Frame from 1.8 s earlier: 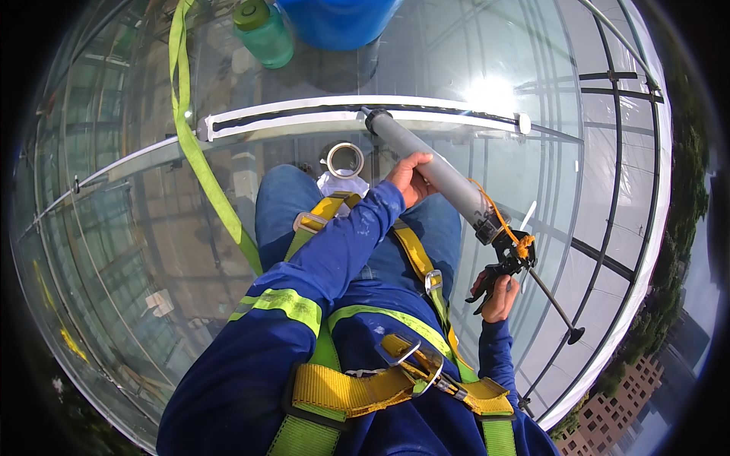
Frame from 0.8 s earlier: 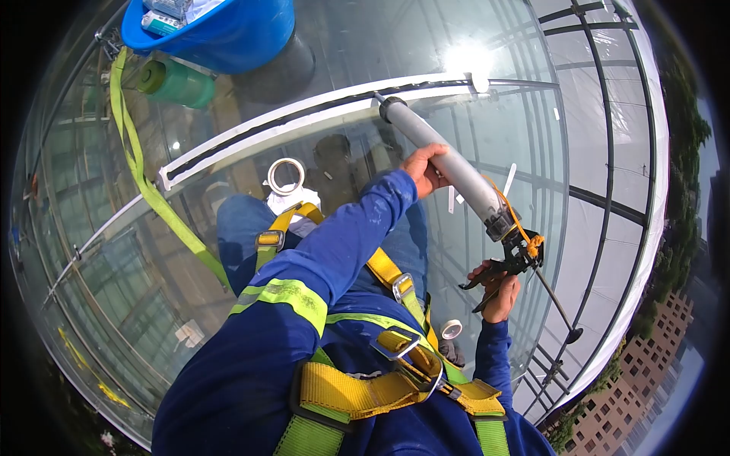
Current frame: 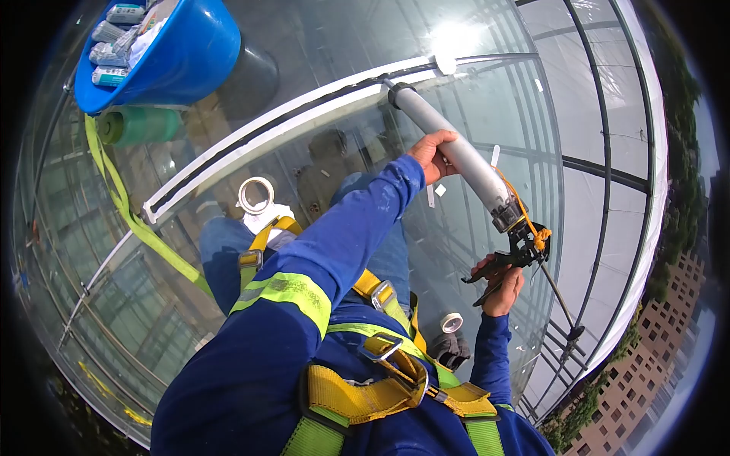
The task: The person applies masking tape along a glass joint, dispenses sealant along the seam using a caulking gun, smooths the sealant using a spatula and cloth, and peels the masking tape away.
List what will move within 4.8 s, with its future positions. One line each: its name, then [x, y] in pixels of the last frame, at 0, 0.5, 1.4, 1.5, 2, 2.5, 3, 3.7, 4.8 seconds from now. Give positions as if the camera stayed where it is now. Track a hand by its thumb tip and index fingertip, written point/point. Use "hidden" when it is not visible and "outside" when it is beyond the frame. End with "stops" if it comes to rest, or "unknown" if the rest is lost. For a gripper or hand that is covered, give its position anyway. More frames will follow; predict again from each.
grey caulking gun: [476, 173] [488, 159] [494, 163] [493, 166] [494, 164] [488, 171] [502, 165] [467, 237] [467, 212]
left hand: [453, 134]/[454, 135] [470, 122]/[470, 125] [478, 126]/[478, 129] stops
right hand: [521, 270]/[495, 257] [513, 245]/[508, 237] [507, 248]/[544, 254] [507, 252]/[543, 258] [513, 243]/[527, 230] [511, 253]/[524, 245] [526, 250]/[557, 246] [467, 271]/[494, 243] [505, 175]/[514, 175]

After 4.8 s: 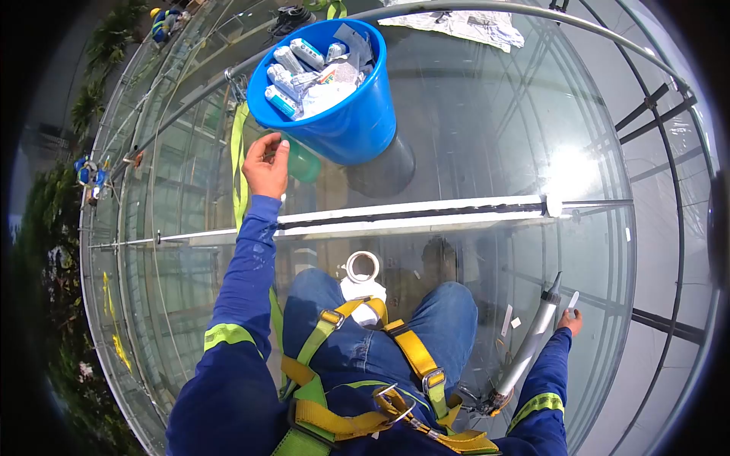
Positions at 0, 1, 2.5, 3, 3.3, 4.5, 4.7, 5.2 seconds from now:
flat metal spatula: [573, 303] [518, 222] [528, 190] [542, 197] [541, 196] [455, 207] [435, 209] [382, 216]
newspaper scrap: hidden [275, 87] [278, 76] [267, 74] [259, 75] [240, 174] [336, 245] [302, 252]
left hand: [284, 144]/[279, 136] [278, 86]/[266, 79] [283, 71]/[272, 68] [263, 66]/[258, 67] [259, 68]/[247, 69] [231, 175]/[234, 168] [332, 245]/[332, 244] [297, 251]/[299, 246]
right hand: [569, 310]/[576, 312] [516, 235]/[523, 224] [524, 200]/[534, 192] [543, 209]/[545, 198] [543, 208]/[544, 196] [448, 221]/[449, 210] [424, 224]/[427, 214] [368, 232]/[370, 222]

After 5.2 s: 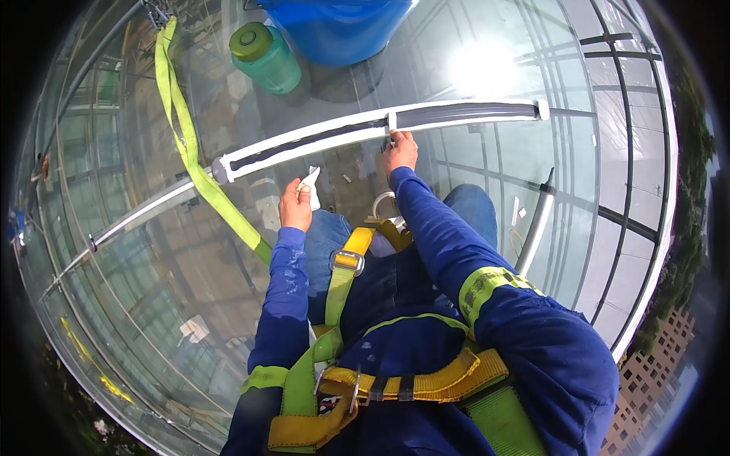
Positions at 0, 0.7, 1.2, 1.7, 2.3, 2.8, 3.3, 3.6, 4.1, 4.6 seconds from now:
flat metal spatula: [392, 124] [314, 148] [263, 164] [238, 178] [241, 188] [237, 186] [248, 176] [273, 172] [325, 148] [386, 132]
newspaper scrap: [309, 188] [257, 242] [258, 244] [258, 246] [258, 246] [258, 246] [258, 244] [257, 244] [255, 239] [285, 222]
left hand: [305, 188]/[300, 182] [256, 243]/[249, 246] unknown
right hand: [391, 145]/[391, 133] [313, 168]/[315, 156] [263, 186]/[265, 172] [241, 198]/[240, 185] [242, 192]/[246, 189] [240, 194]/[245, 192] [249, 185]/[256, 186] [275, 175]/[281, 176] [326, 155]/[337, 158] [388, 139]/[398, 144]

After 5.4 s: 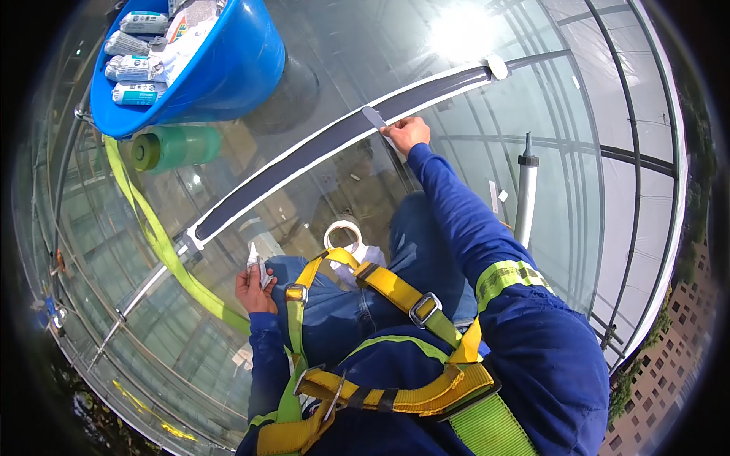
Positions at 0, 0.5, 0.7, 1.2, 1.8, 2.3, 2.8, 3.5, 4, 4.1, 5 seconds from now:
flat metal spatula: [380, 125] [428, 101] [444, 94] [478, 77] [495, 70] [501, 64] [503, 135] outside [333, 448] [332, 445] [316, 433]
newspaper scrap: [258, 267] [264, 255] [266, 256] [272, 250] [272, 249] [272, 250] [296, 286] [323, 440] [325, 444] [324, 443] [308, 443]
left hand: [252, 267]/[254, 268] [260, 256]/[261, 259] [262, 256]/[263, 259] [268, 249]/[268, 253] [269, 248]/[269, 252] [268, 251]/[269, 254] [289, 290]/[287, 281] [316, 442]/[310, 440] [308, 444]/[313, 439] [300, 444]/[306, 440] [327, 445]/[320, 440]
right hand: [383, 131]/[395, 135] [432, 106]/[441, 110] [448, 99]/[456, 102] [483, 84]/[488, 87] [499, 79]/[502, 80] [504, 81]/[504, 80] [515, 152]/[507, 144] outside/[335, 454] [350, 450]/[339, 443] [350, 447]/[339, 440] [336, 436]/[333, 431]

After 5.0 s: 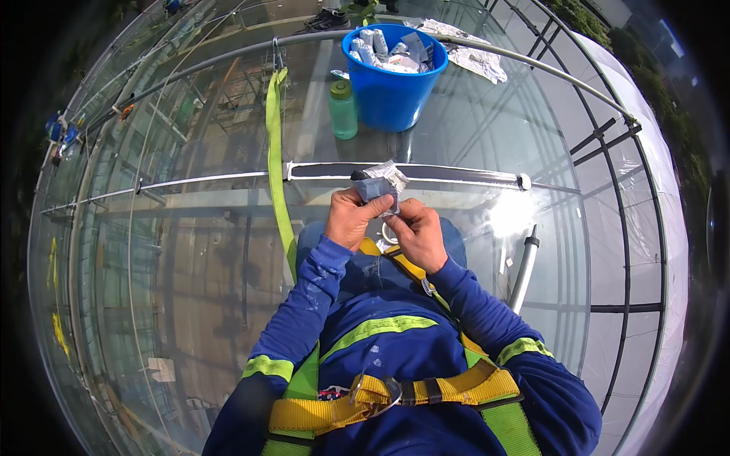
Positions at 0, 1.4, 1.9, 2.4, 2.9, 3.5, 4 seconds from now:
flat metal spatula: [381, 196] [406, 179] [400, 167] [397, 189] [468, 176] [496, 146] [475, 145]
newspaper scrap: [380, 185] [346, 169] [386, 161] [379, 160] [460, 40] hidden hidden
left hand: [389, 201]/[389, 191] [351, 176]/[350, 179] [384, 188]/[392, 176] [383, 166]/[388, 168] [455, 44]/[453, 37] [454, 51]/[451, 50] [430, 56]/[419, 44]
right hand: [387, 220]/[388, 215] [420, 199]/[422, 193] [415, 188]/[417, 179] [402, 205]/[402, 200] [470, 187]/[469, 190] [497, 152]/[496, 155] [474, 152]/[475, 156]

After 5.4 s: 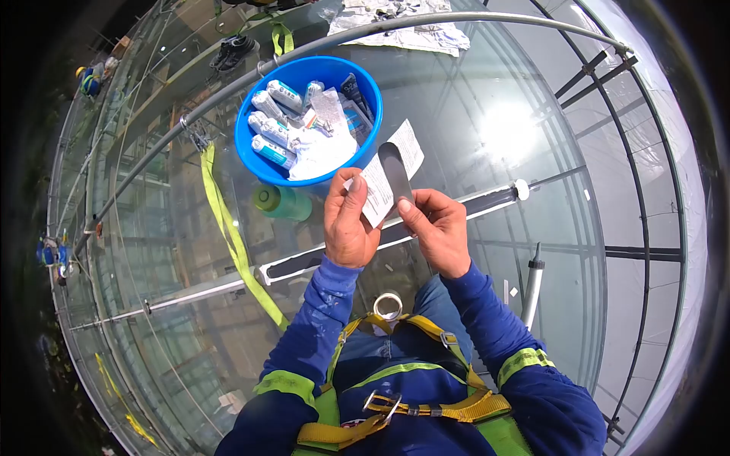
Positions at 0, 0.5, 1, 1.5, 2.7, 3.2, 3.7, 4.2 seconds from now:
flat metal spatula: [397, 178] [393, 395] [408, 414] [402, 415] [368, 420] [365, 424] [361, 427] [324, 391]
white printed paper piece: [383, 173] [391, 387] [401, 400] [388, 441] [363, 420] [355, 416] [330, 401] [316, 402]
left hand: [352, 180]/[366, 179] [389, 396]/[392, 391] [398, 403]/[400, 397] [389, 449]/[394, 439] [366, 424]/[368, 416] [356, 418]/[361, 413] [331, 403]/[336, 396] [320, 405]/[327, 400]
right hand: [402, 205]/[400, 199] [394, 401]/[396, 395] [416, 422]/[417, 415] [406, 427]/[406, 415] [380, 427]/[372, 426] [370, 426]/[366, 430] [374, 430]/[373, 441] [335, 401]/[333, 388]

